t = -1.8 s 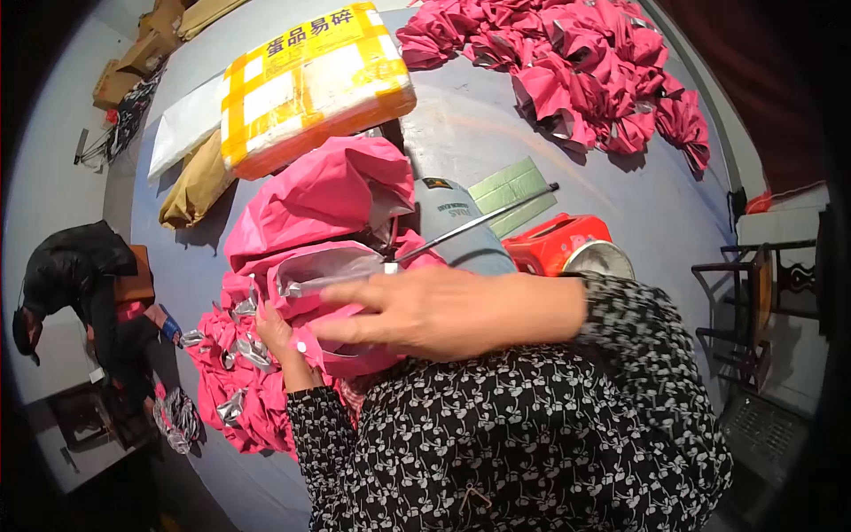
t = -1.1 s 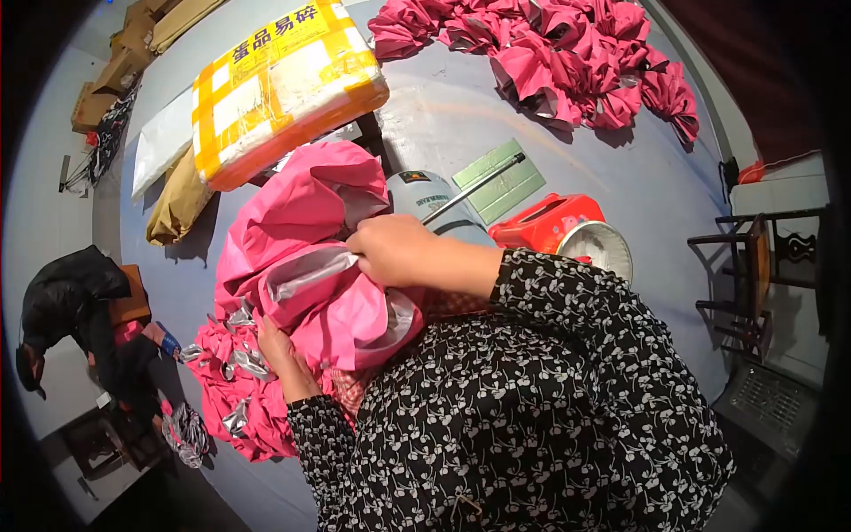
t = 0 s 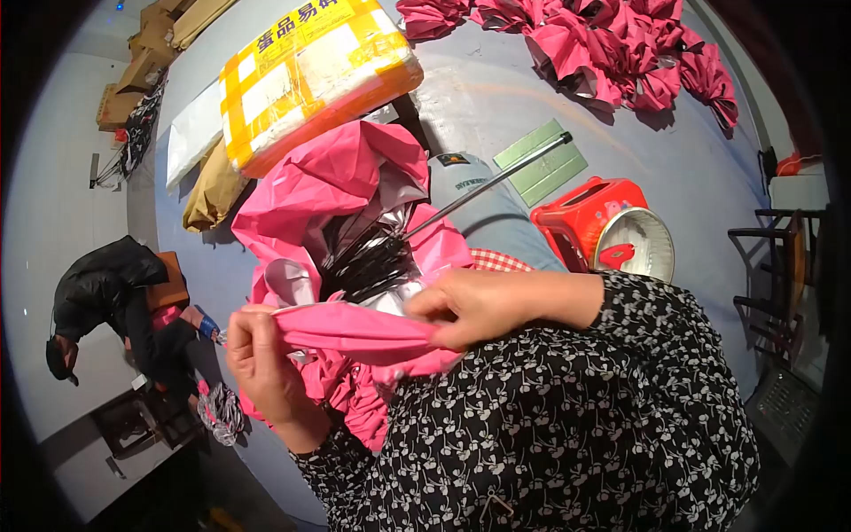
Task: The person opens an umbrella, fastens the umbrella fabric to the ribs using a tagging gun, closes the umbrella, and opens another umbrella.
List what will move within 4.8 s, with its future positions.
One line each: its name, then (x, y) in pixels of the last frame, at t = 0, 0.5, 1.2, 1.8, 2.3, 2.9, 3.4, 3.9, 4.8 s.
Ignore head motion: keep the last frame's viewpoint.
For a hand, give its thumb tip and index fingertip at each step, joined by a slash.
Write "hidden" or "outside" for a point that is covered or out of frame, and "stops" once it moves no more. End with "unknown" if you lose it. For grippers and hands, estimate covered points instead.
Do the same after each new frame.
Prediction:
pink umbrella with silver lining: (352, 246) (348, 241) (371, 106) outside hidden hidden hidden hidden hidden
left hand: (273, 314)/(279, 332) (321, 362)/(309, 377) (400, 448)/(392, 458) (577, 213)/(569, 261) (586, 283)/(564, 334) (194, 490)/(144, 446) unknown
right hand: (431, 342)/(429, 329) (373, 317)/(374, 304) (470, 127)/(477, 145) outside outside unknown

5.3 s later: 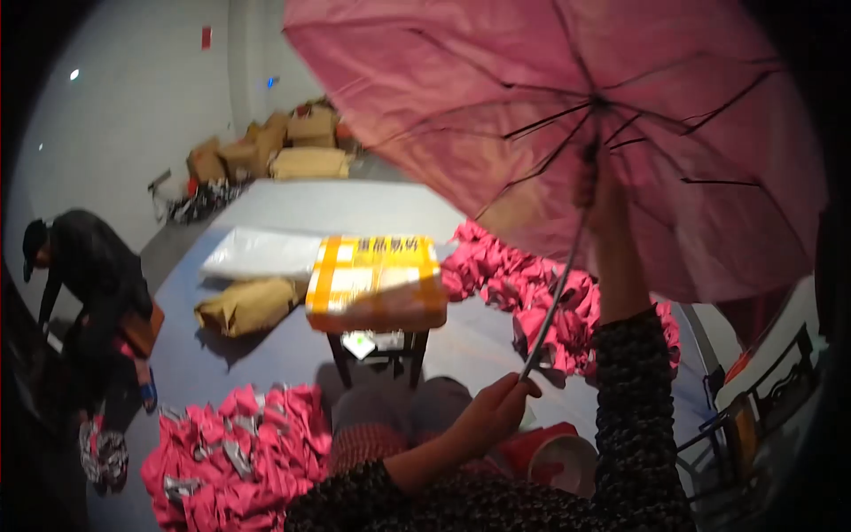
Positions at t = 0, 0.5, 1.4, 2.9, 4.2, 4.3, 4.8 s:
pink umbrella with silver lining: (592, 120) (652, 128) (385, 241) (361, 400) (419, 298) (418, 303) (405, 305)
left hand: (531, 392)/(543, 400) (575, 433)/(579, 439) (186, 400)/(150, 396) (206, 416)/(207, 413) (384, 444)/(372, 412) (462, 471)/(470, 434) (409, 478)/(420, 468)
right hand: (597, 147)/(582, 159) (620, 125)/(615, 148) (411, 152)/(392, 180) (373, 268)/(372, 259) (470, 455)/(465, 456) (464, 472)/(458, 474) (550, 383)/(535, 392)

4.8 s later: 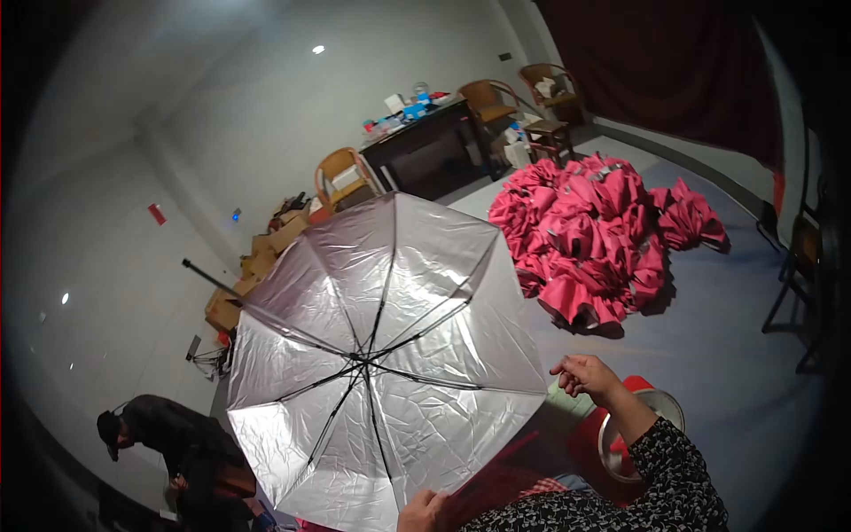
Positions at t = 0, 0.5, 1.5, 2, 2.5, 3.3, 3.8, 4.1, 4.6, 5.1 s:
pink umbrella with silver lining: (375, 356) (359, 368) (359, 375) (405, 403) (395, 439) (372, 388) stops
red tagging gun: (621, 452) (621, 452) (621, 452) (621, 452) (630, 446) (472, 406) (414, 415) (405, 400) stops
left hand: (441, 508)/(450, 496) (429, 516)/(436, 503) (432, 520)/(425, 510) (456, 517)/(449, 510) (406, 500)/(406, 492) (402, 452)/(398, 454) (388, 415)/(386, 415) (388, 415)/(383, 409) stops
right hand: (564, 361)/(554, 376) (531, 400)/(551, 414) (544, 397)/(553, 409) (611, 411)/(613, 414) (615, 460)/(639, 441) (455, 421)/(455, 420) (397, 418)/(397, 420) (388, 401)/(388, 401) (391, 406)/(390, 407) (393, 404)/(394, 410)

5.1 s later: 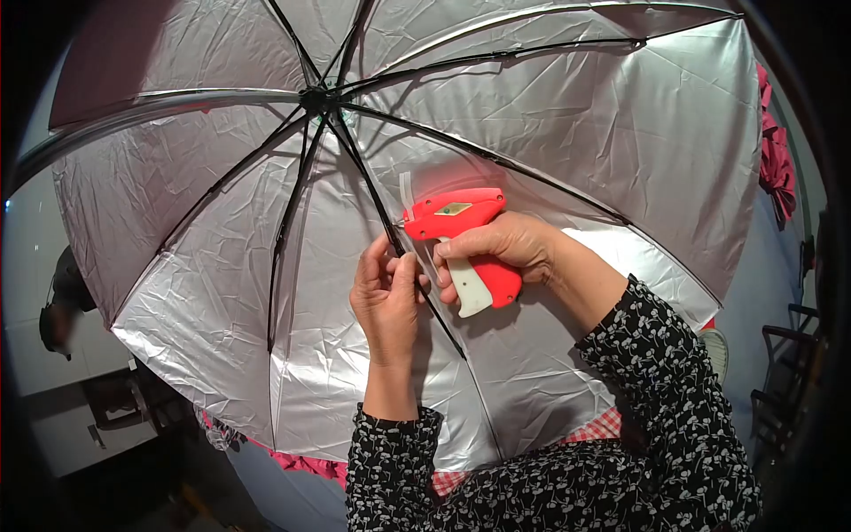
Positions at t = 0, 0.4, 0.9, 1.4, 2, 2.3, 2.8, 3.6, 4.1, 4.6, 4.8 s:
pink umbrella with silver lining: (362, 166) (365, 166) (402, 249) (416, 266) (413, 273) (415, 269) (411, 236) (405, 211) stops
red tagging gun: (460, 231) (452, 231) (523, 307) (503, 346) (501, 356) (496, 356) (508, 361) (476, 269) stops
left hand: (411, 257)/(397, 231) (415, 253)/(402, 230) (449, 340)/(437, 341) (453, 361)/(448, 359) (452, 365)/(448, 361) (453, 366)/(449, 362) (445, 380)/(420, 363) (446, 301)/(431, 279) (440, 301)/(419, 272) stops
right hand: (443, 249)/(437, 259) (431, 250)/(429, 263) (498, 330)/(491, 339) (486, 372)/(481, 371) (488, 380)/(482, 386) (484, 383)/(479, 390) (499, 388)/(491, 386) (456, 287)/(451, 280) (454, 298)/(446, 289) (461, 291)/(455, 297) (457, 290)/(452, 297)

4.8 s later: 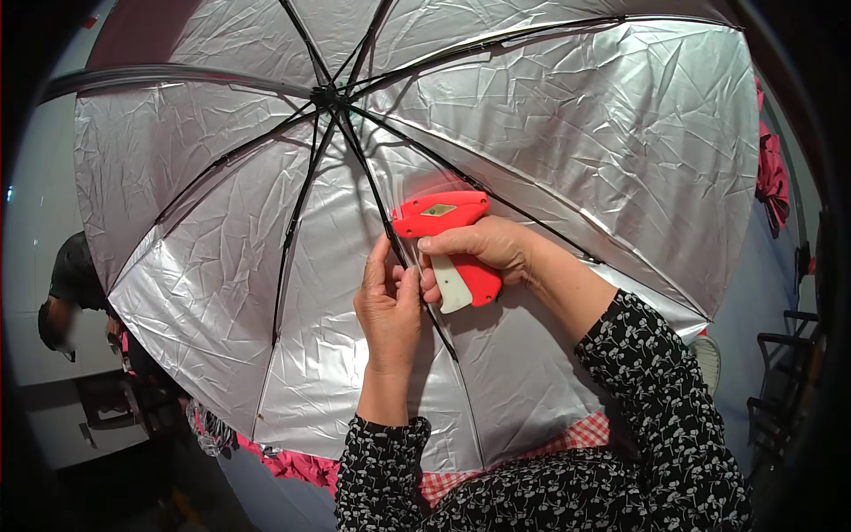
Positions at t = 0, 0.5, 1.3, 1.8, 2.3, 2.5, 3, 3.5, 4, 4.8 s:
pink umbrella with silver lining: (370, 166) (376, 195) (414, 270) (415, 272) (418, 259) (417, 221) (431, 231) (431, 220) stops
red tagging gun: (448, 231) (500, 243) (494, 375) (496, 375) (488, 375) (495, 380) (514, 345) (494, 285) (498, 291) (491, 284)
left hand: (415, 270)/(391, 234) (431, 318)/(416, 302) (450, 370)/(444, 364) (446, 372)/(439, 365) (447, 373)/(443, 367) (444, 383)/(439, 377) (424, 311)/(408, 294) (459, 308)/(442, 286) (456, 307)/(438, 282) (461, 305)/(447, 280)
right hand: (423, 244)/(421, 257) (470, 262)/(463, 283) (476, 383)/(471, 389) (479, 388)/(472, 397) (467, 390)/(464, 396) (478, 394)/(475, 395) (497, 350)/(493, 351) (475, 291)/(470, 292) (477, 303)/(472, 303) (470, 296)/(470, 305)

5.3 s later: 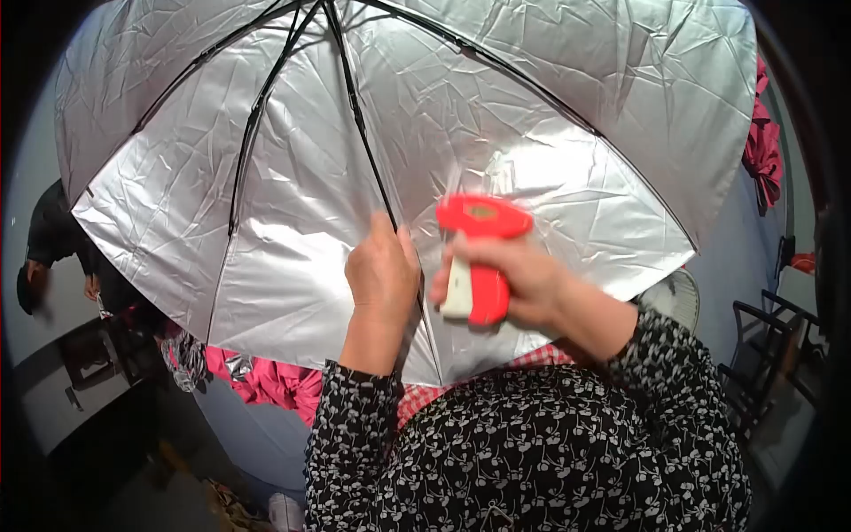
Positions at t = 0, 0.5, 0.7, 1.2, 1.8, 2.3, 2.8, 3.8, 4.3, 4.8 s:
pink umbrella with silver lining: (379, 133) (381, 147) (380, 149) (379, 159) (380, 158) (382, 122) (382, 80) (375, 66) stops
red tagging gun: (481, 237) (455, 257) (454, 261) (454, 267) (450, 267) (443, 266) (491, 239) (448, 132) stops
left hand: (402, 232)/(385, 235) (398, 253)/(396, 251) (398, 253)/(396, 249) (397, 254)/(394, 250) (396, 257)/(394, 254) (397, 266)/(394, 254) (382, 177)/(345, 152) (404, 158)/(384, 127) stops
right hand: (456, 235)/(446, 249) (431, 263)/(427, 274) (429, 270)/(427, 281) (429, 275)/(427, 285) (430, 278)/(425, 289) (419, 280)/(416, 285) (471, 244)/(465, 255) (423, 141)/(419, 152) (428, 141)/(423, 152) (431, 138)/(426, 152)

